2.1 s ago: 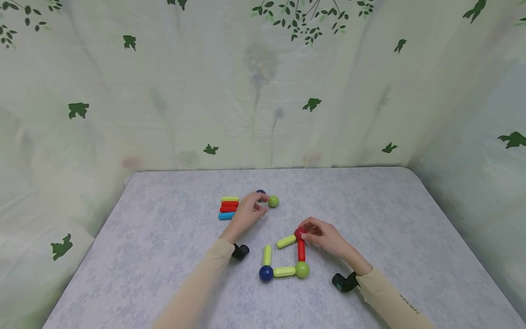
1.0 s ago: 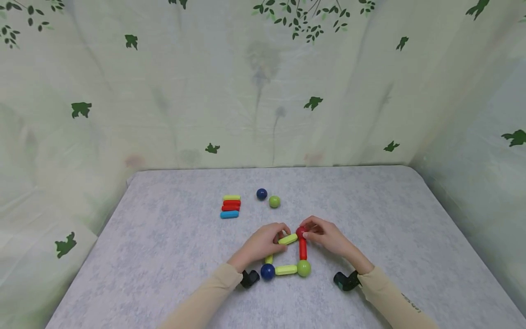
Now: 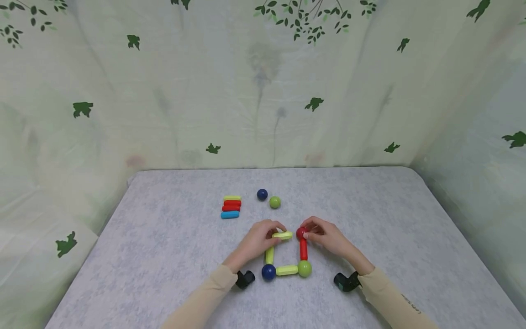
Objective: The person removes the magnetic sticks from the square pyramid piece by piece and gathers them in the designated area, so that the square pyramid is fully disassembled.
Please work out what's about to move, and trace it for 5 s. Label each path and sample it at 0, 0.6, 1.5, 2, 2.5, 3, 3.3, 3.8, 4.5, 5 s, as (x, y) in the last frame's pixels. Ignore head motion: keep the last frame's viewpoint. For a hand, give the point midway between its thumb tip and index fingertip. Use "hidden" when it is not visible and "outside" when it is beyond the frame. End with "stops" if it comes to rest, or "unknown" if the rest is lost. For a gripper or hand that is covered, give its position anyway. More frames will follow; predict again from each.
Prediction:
yellow-green magnetic stick: (282, 236) (250, 228) (229, 220) stops
yellow-green magnetic stick: (270, 255) (270, 255) (270, 255) (270, 255) (270, 257) (265, 254) (263, 249) (239, 232) (231, 226) (230, 227)
left hand: (276, 236) (243, 229) (222, 220) (255, 244) (266, 257) (264, 259) (261, 253) (236, 232) (224, 227) (242, 239)

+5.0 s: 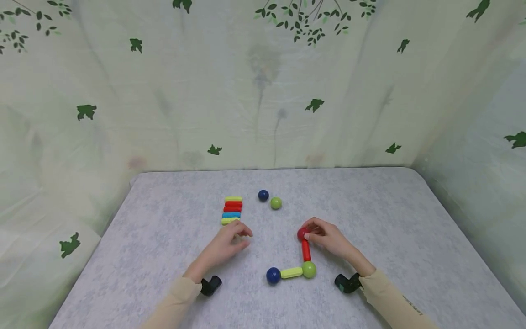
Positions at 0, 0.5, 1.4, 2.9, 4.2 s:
dark blue magnetic ball: (274, 276) (273, 275) (274, 270) (268, 208) (267, 208)
left hand: (243, 239) (271, 277) (274, 273) (259, 206) (289, 277)

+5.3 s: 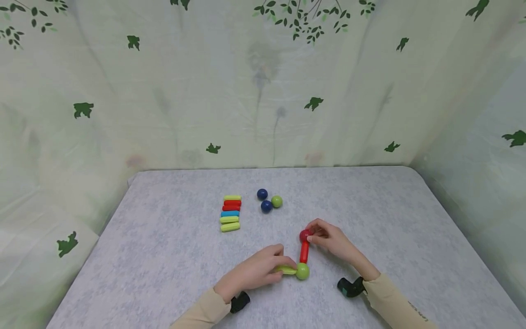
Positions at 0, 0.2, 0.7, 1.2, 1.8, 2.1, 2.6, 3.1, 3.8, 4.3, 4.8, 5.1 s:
yellow-green magnetic stick: (286, 271) (284, 273) (255, 247) (230, 233) stops
green magnetic ball: (302, 271) (303, 271) (303, 271) (303, 271) (285, 262) (281, 260) (277, 251) (278, 245) (276, 216) stops
red magnetic stick: (304, 253) (304, 253) (304, 253) (304, 253) (297, 250) (295, 249) (293, 249) stops
red magnetic ball: (306, 236) (306, 236) (305, 236) (306, 236) (307, 237) (307, 240) (309, 245) stops
left hand: (282, 271) (281, 274) (250, 246) (222, 233) (230, 233) (259, 251) (274, 253) (276, 247) (273, 216) (272, 213) (286, 248) (284, 246)

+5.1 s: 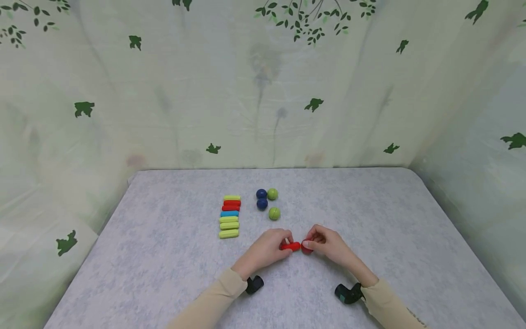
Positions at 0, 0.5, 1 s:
red magnetic stick: (290, 248) (273, 245) (237, 243)
red magnetic ball: (307, 247) (304, 241) (298, 229)
left hand: (284, 247) (269, 245) (232, 244)
right hand: (297, 242) (294, 236) (288, 225)

